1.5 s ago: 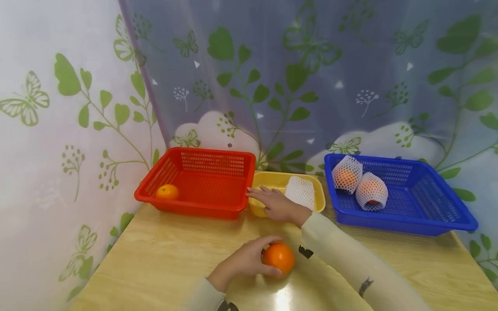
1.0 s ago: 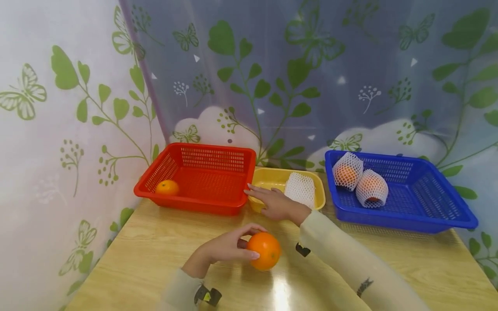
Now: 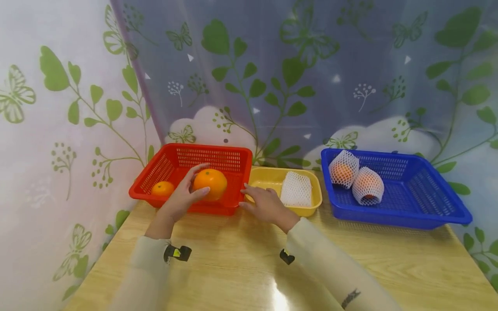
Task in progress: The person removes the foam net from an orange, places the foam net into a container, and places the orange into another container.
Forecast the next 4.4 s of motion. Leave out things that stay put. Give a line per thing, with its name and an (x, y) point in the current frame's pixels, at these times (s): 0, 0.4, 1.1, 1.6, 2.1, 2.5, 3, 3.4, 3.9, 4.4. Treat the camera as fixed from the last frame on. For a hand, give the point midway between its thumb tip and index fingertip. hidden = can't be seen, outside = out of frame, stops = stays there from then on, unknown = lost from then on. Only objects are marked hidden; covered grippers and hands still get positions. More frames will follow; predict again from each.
orange: (210, 185) (196, 174) (190, 175) (192, 189) stops
left hand: (211, 175) (198, 164) (197, 170) (198, 183) (199, 185) (200, 182) (196, 168) (211, 158) (255, 165) (300, 179)
right hand: (241, 196) (240, 192) (239, 193) (239, 193) (240, 193) (240, 193) (246, 185) (266, 189) (305, 186) (344, 167)

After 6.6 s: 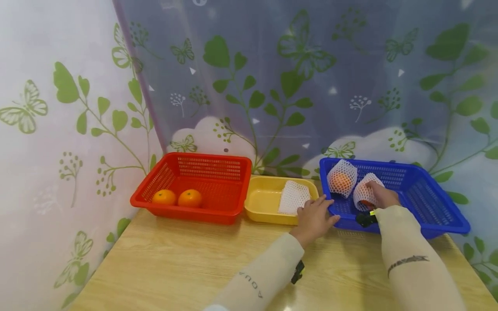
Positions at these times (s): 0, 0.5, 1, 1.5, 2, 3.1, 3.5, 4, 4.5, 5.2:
orange: (368, 193) (370, 182) (354, 178) (332, 192) (306, 209) (284, 251) (281, 259) stops
white foam net: (368, 191) (370, 180) (354, 176) (332, 192) (305, 208) (284, 252) (281, 260) (280, 260) (284, 258) (284, 257)
left hand: (332, 205) (332, 205) (329, 199) (314, 178) (303, 199) (284, 237) (283, 244) (282, 244) (282, 240) (282, 239)
right hand: (369, 188) (368, 176) (357, 170) (335, 184) (311, 204) (288, 238) (285, 245) (285, 243) (287, 239) (288, 238)

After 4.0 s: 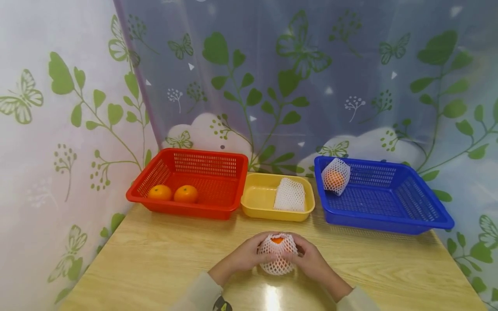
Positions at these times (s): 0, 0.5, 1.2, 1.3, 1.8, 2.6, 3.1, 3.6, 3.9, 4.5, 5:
right hand: (280, 239) (283, 235) (283, 234) (283, 233) (280, 235) (283, 234) (283, 232) (283, 234) (282, 234) (285, 234) (284, 229)

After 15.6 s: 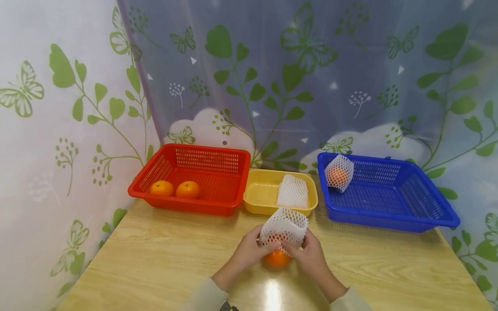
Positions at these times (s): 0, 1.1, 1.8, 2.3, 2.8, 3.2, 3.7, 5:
orange: (278, 251) (278, 251) (278, 252) (277, 251) (278, 252) (277, 252) (278, 253) (261, 266)
white foam net: (284, 228) (297, 208) (297, 188) (291, 186) (290, 191) (290, 191) (293, 190) (296, 190)
left hand: (276, 231) (280, 240) (280, 240) (279, 240) (280, 241) (280, 241) (281, 244) (267, 257)
right hand: (283, 230) (296, 208) (297, 187) (297, 181) (292, 183) (287, 185) (283, 186) (252, 184)

